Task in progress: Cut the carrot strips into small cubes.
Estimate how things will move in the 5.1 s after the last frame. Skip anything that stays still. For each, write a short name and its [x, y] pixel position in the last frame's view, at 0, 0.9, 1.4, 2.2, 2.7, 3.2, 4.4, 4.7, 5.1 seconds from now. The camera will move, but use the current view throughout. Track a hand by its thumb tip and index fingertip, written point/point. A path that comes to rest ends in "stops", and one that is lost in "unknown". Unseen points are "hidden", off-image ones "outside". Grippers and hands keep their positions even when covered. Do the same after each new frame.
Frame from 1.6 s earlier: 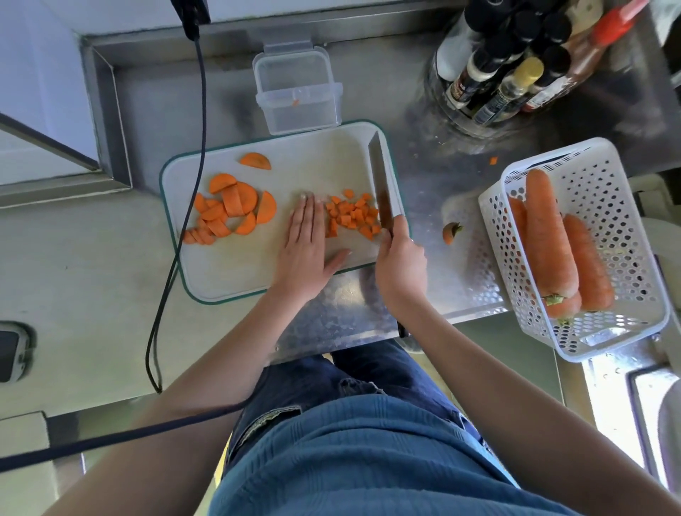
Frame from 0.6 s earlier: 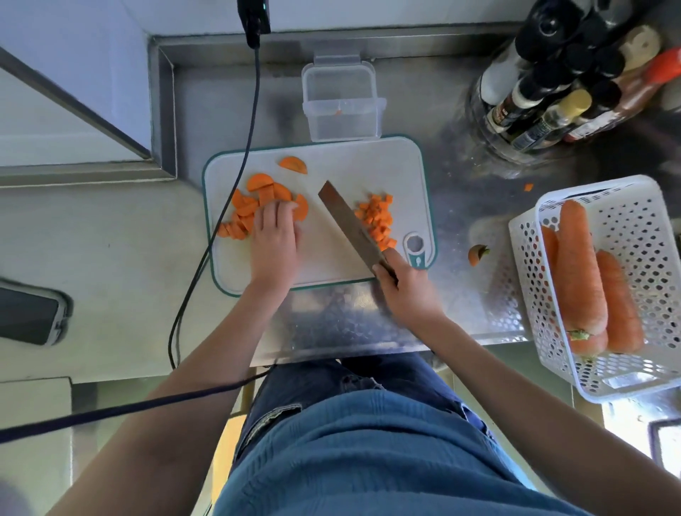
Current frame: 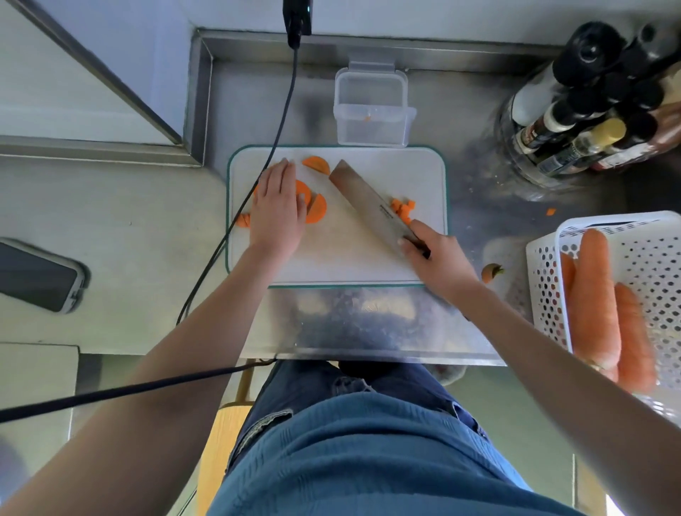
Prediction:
cleaver with black handle: [378, 213] [367, 232] [377, 226] [390, 232] [378, 230] [374, 227] [366, 223] [364, 223] [356, 225]
stack of half-round carrot slices: [294, 194] [295, 197] [300, 201] [344, 228] [362, 253] [360, 253] [353, 252] stops
left hand: [299, 191]/[288, 163] [291, 225]/[296, 181] [292, 218]/[298, 183] [350, 248]/[345, 214] [359, 265]/[361, 237] [357, 269]/[361, 236] [349, 241]/[338, 259] stops
right hand: [403, 240]/[401, 240] [374, 264]/[376, 279] [387, 257]/[382, 264] [396, 263]/[393, 264] [382, 259]/[384, 266] [372, 260]/[373, 266] [365, 254]/[366, 263] [363, 255]/[366, 262] [365, 279]/[361, 262]

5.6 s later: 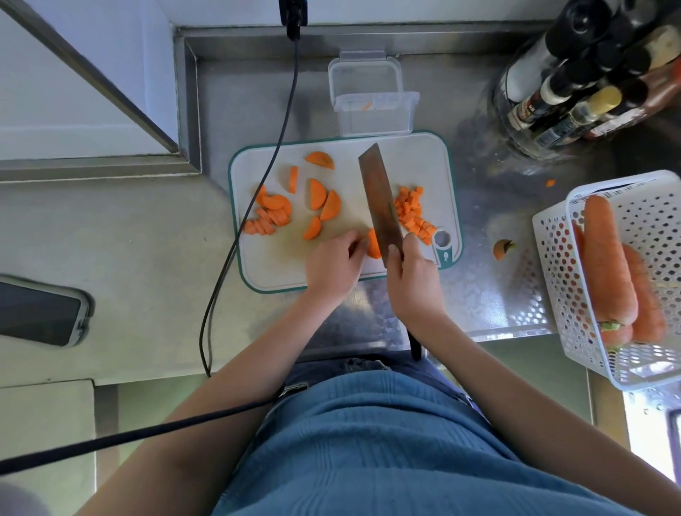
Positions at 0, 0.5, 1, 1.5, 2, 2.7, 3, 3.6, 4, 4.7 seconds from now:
cleaver with black handle: [385, 216] [421, 210] [424, 214] [414, 213] [404, 217] [381, 217] [372, 216] [389, 210] [378, 216] [383, 210]
left hand: [363, 238]/[358, 256] [361, 258]/[385, 236] [354, 259]/[359, 244] [374, 256]/[371, 238] [367, 258]/[368, 237] [361, 253]/[359, 232] [358, 252]/[357, 233] [367, 249]/[362, 224] [364, 249]/[369, 231] [364, 247]/[362, 230]
right hand: [393, 246]/[399, 256] [430, 246]/[441, 259] [432, 247]/[442, 258] [423, 242]/[435, 256] [412, 252]/[420, 262] [386, 251]/[390, 258] [382, 265]/[379, 257] [393, 246]/[397, 252] [389, 260]/[389, 256] [391, 249]/[395, 249]

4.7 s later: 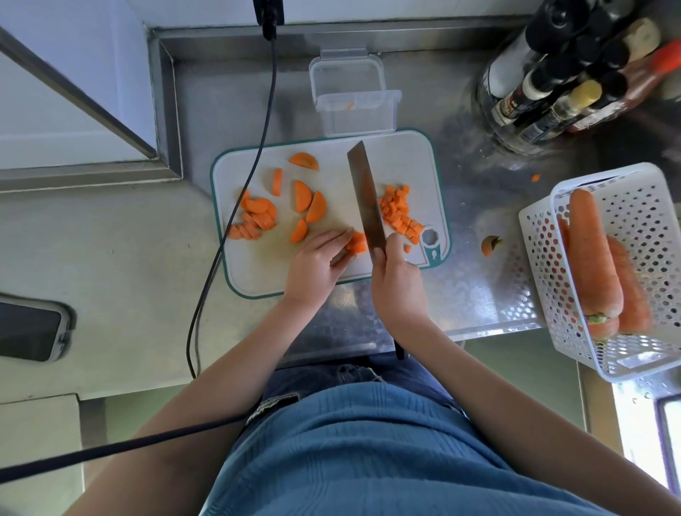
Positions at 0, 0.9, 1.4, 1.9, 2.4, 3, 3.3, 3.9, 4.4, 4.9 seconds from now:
cleaver with black handle: [369, 211] [368, 214] [358, 217] [358, 218] [372, 218] [382, 208] stops
stack of half-round carrot slices: [316, 207] [316, 207] [316, 207] [316, 207] [316, 207] [316, 203] [311, 197] [302, 190] stops
half-round carrot slice: [302, 196] [302, 196] [302, 196] [302, 196] [302, 196] [299, 189] [298, 185] [293, 176] stops
left hand: [352, 249]/[349, 231] [337, 253]/[334, 237] [342, 251]/[342, 242] [345, 249]/[342, 239] [322, 244]/[328, 227] [323, 216]/[306, 188] [311, 205]/[309, 200] [291, 188]/[293, 175] [311, 196]/[295, 173] [306, 200]/[297, 186]
right hand: [378, 250]/[382, 249] [376, 252]/[379, 250] [371, 258]/[371, 252] [370, 249]/[372, 249] [380, 244]/[386, 257] [393, 236]/[395, 246] [394, 242]/[397, 252] stops

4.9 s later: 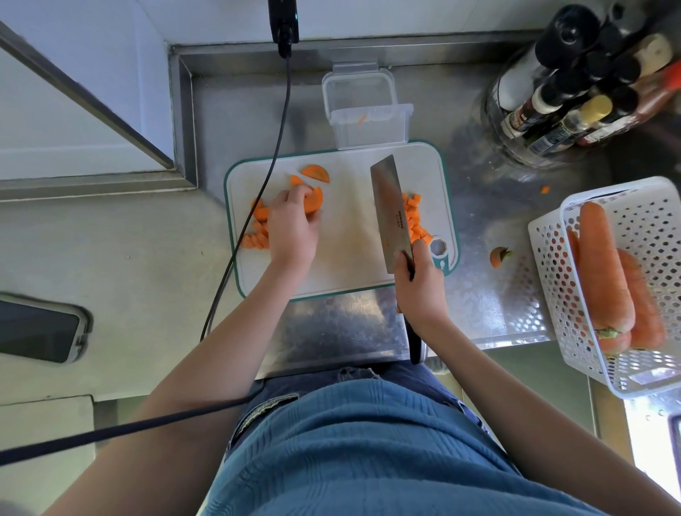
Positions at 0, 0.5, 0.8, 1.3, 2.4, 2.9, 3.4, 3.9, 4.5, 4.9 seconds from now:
cleaver with black handle: [394, 223] [394, 218] [390, 218] [397, 220] [378, 233] [359, 245] [371, 230] [387, 223] [357, 220] [356, 219]
stack of half-round carrot slices: [313, 200] [332, 233] [332, 233] [332, 231] [346, 253] [348, 249] [353, 244] stops
half-round carrot slice: [300, 187] [298, 187] [300, 188] [330, 229] hidden hidden hidden hidden hidden hidden
left hand: [316, 210]/[308, 197] [307, 233]/[305, 206] [304, 198]/[292, 171] [328, 240]/[338, 216] [312, 260]/[315, 229] [350, 265]/[343, 239] [354, 263]/[339, 226] [355, 262]/[347, 227] [344, 245]/[341, 234] [349, 239]/[340, 254]
right hand: [402, 253]/[404, 263] [402, 249]/[404, 260] [398, 247]/[401, 259] [404, 250]/[404, 257] [389, 263]/[393, 272] [377, 281]/[380, 283] [386, 266]/[388, 268] [400, 262]/[401, 259] [371, 257]/[370, 262] [370, 258]/[370, 257]

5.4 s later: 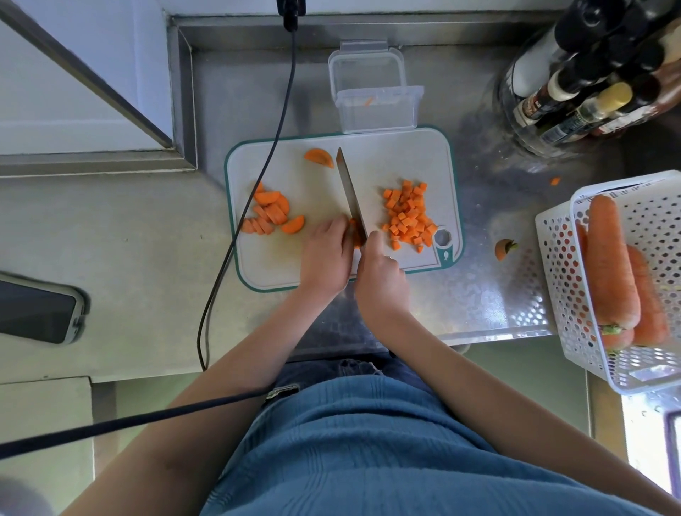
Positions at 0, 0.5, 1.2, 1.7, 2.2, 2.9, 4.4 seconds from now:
cleaver with black handle: [354, 207] [360, 210] [400, 203] [424, 200] [401, 199] [365, 222] [384, 208]
stack of half-round carrot slices: [355, 234] [358, 235] [358, 240] [361, 237] [358, 234] [344, 244] [349, 243]
left hand: [346, 227]/[347, 240] [347, 227]/[347, 241] [350, 249]/[375, 220] [355, 250]/[359, 229] [360, 228]/[350, 223] [339, 231]/[341, 231] [347, 258]/[345, 229]
right hand: [375, 262]/[369, 255] [374, 243]/[377, 242] [410, 229]/[413, 247] [428, 224]/[436, 245] [411, 226]/[416, 243] [404, 255]/[413, 249] [394, 246]/[401, 256]

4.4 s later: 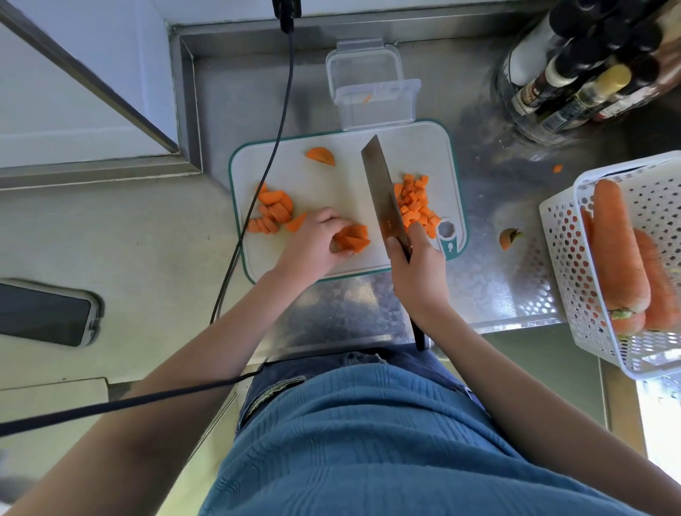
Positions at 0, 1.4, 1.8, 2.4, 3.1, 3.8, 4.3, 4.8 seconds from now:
cleaver with black handle: [386, 202] [369, 198] [394, 195] [367, 203] [373, 199] [356, 202] [379, 193] [361, 196]
stack of half-round carrot slices: [353, 238] [367, 235] [365, 232] [365, 234] [360, 231] stops
left hand: [352, 253]/[349, 225] [359, 235]/[360, 232] [349, 234]/[352, 217] [354, 236]/[358, 230] [334, 235]/[339, 224] [346, 242]/[345, 232] [355, 238]/[349, 229] [348, 239]/[346, 231]
right hand: [397, 239]/[405, 249] [387, 243]/[385, 233] [402, 234]/[406, 236] [381, 249]/[382, 240] [383, 238]/[386, 245] [376, 249]/[373, 242] [386, 228]/[390, 236] [371, 234]/[376, 239]

